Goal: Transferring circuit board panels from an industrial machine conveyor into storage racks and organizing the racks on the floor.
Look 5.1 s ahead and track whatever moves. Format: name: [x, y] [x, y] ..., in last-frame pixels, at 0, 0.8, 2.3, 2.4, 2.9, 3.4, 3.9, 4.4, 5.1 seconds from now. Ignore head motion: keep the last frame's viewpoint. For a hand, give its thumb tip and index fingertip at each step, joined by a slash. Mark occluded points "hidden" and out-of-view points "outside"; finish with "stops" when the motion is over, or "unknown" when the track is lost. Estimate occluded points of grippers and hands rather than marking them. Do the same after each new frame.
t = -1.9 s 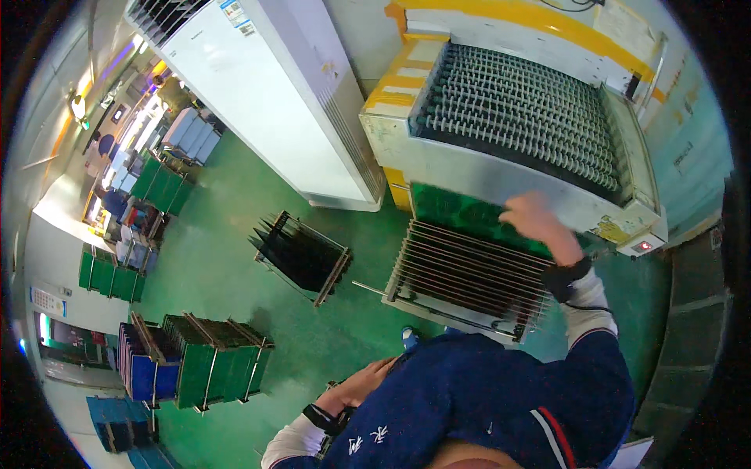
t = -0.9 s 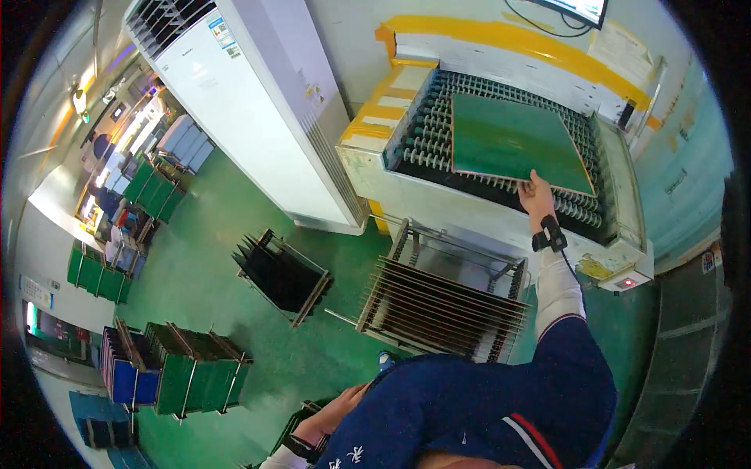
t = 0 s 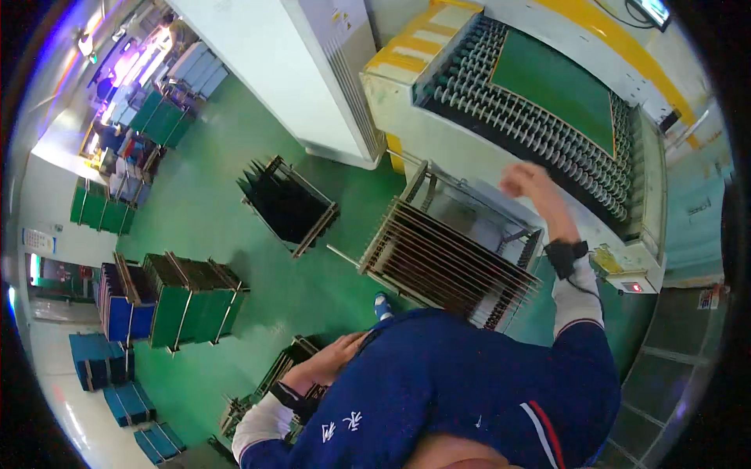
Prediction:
left hand: [361, 372]/[369, 338] [345, 375]/[357, 333] [339, 373]/[352, 333] [339, 374]/[353, 333] [343, 380]/[355, 338] [342, 381]/[354, 341] [342, 379]/[354, 340] stops
right hand: [511, 173]/[504, 176] [473, 235]/[482, 236] stops

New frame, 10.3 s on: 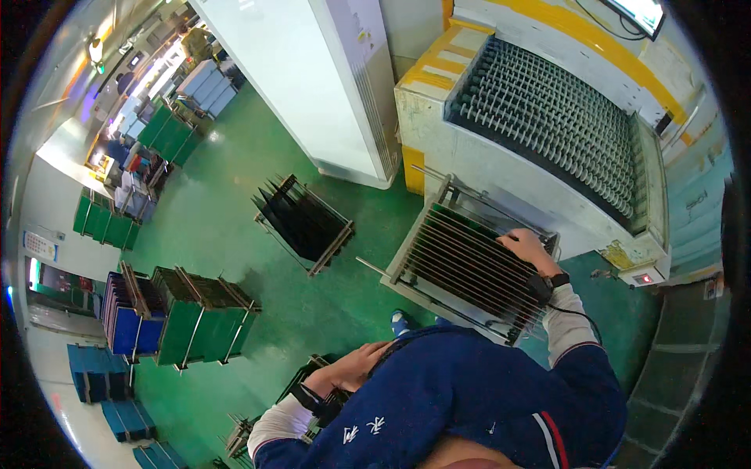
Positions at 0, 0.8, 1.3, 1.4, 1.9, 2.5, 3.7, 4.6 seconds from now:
green circuit board panel: [486, 232] [504, 218] [579, 129] [574, 120] [569, 111] [577, 91] stops
green circuit board panel: hidden hidden [498, 242] [498, 242] [498, 242] [498, 242] [482, 233] [569, 164]
left hand: [380, 385]/[395, 344] [383, 389]/[399, 342] [392, 379]/[407, 336] [393, 378]/[406, 336] [399, 377]/[406, 339] [402, 381]/[408, 343] [380, 390]/[392, 349] [385, 381]/[402, 338]
right hand: [501, 240]/[508, 242] [542, 223]/[553, 224] [633, 186]/[628, 184] [618, 181]/[615, 179] [581, 144]/[578, 145] [555, 138]/[547, 139] [507, 244]/[515, 245] [584, 226]/[584, 220]

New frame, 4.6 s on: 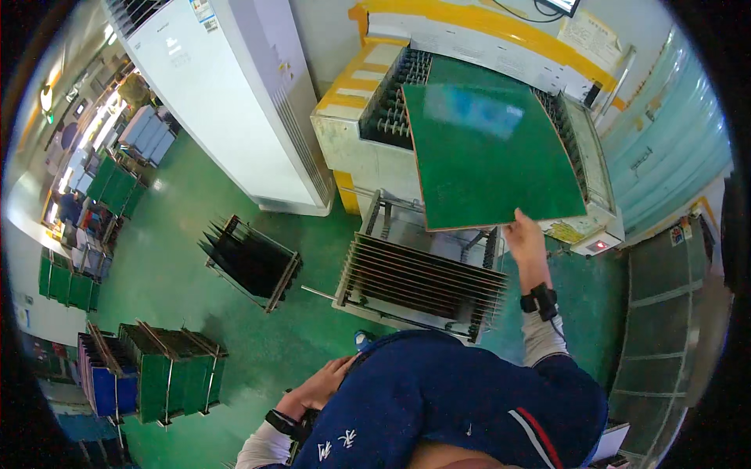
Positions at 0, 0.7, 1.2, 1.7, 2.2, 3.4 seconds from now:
green circuit board panel: [490, 156] [477, 164] [478, 153] [479, 151] [480, 149] [481, 141]
right hand: [518, 212]/[518, 206] [479, 216]/[475, 219] [474, 196]/[471, 201] [476, 195]/[472, 201] [475, 194]/[471, 196] [427, 247]/[426, 250]

